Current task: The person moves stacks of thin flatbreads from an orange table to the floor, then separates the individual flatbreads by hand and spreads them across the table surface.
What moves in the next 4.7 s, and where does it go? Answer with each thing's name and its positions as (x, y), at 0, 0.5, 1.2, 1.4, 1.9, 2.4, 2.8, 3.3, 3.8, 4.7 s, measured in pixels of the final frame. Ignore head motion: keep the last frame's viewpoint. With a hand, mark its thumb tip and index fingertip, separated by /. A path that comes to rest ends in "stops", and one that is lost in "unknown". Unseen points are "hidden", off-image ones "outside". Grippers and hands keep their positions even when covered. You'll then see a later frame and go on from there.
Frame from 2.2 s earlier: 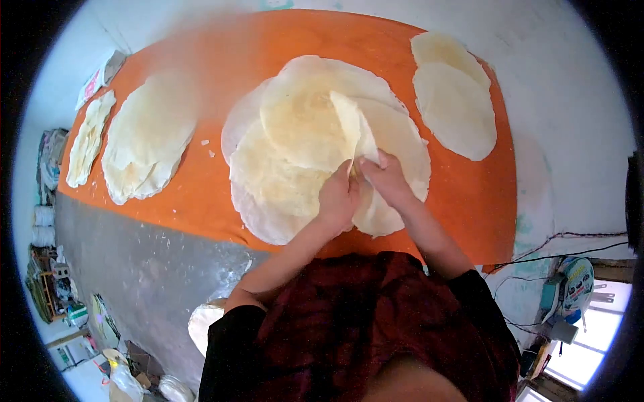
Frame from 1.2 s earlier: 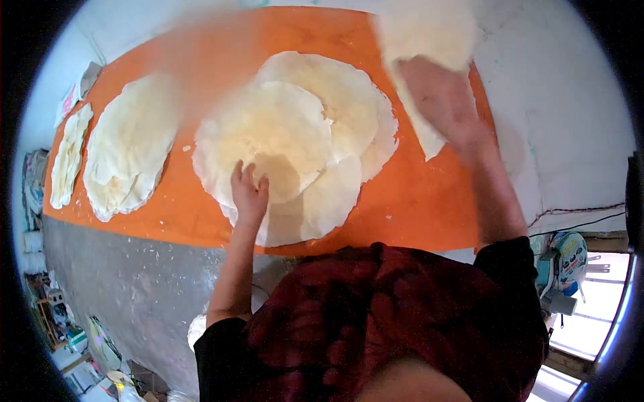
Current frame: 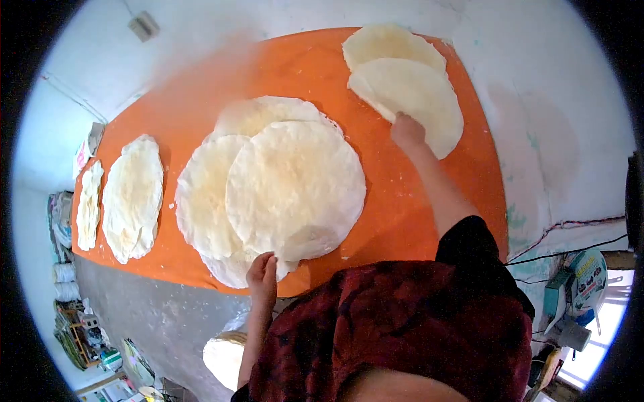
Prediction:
thin round flatbread: (408, 103) (392, 210) (396, 224) (396, 223) (382, 221) (391, 220) (293, 141) (267, 120) stops
thin pale round flatbread: (408, 100) (395, 209) (399, 224) (400, 224) (401, 225) (414, 218) (450, 182) (427, 146) (272, 200) (267, 205)
left hand: (272, 258)/(273, 254) (341, 210)/(351, 212) (361, 232)/(358, 217) (357, 224)/(351, 212) (345, 204)/(348, 204) (370, 214)/(373, 215) (224, 144)/(235, 142) (206, 183)/(208, 183) (198, 224)/(198, 220) (285, 228)/(272, 209)
right hand: (397, 126)/(399, 122) (403, 277)/(404, 271) (364, 220)/(364, 219) (364, 218)/(361, 222) (376, 218)/(370, 221) (399, 217)/(402, 207) (508, 199)/(497, 188) (419, 112)/(414, 101) (265, 265)/(265, 261) (381, 104)/(386, 90)

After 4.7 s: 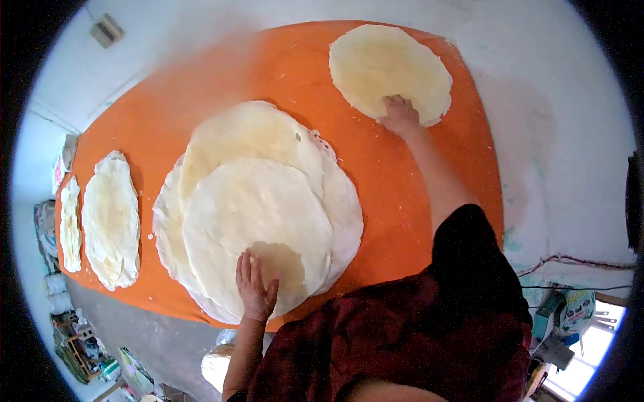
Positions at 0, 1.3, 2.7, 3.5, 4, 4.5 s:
thin yellowish flatbread: (390, 74) (352, 206) (200, 210) (200, 210) (197, 213) (229, 198)
thin yellowish flatbread: (390, 73) (360, 207) (260, 212) (223, 236) (236, 221) (226, 211)
stack of thin flatbreads: (257, 213) (257, 213) (257, 213) (257, 213) (251, 216) (259, 199)
left hand: (276, 275)/(260, 256) (336, 273)/(323, 237) (174, 300)/(171, 293) (163, 294)/(176, 280) (188, 274)/(193, 266) (170, 253)/(188, 242)
right hand: (380, 120)/(386, 102) (326, 245)/(323, 232) (259, 275)/(246, 264) (231, 276)/(233, 263) (237, 261)/(238, 250) (214, 233)/(213, 225)

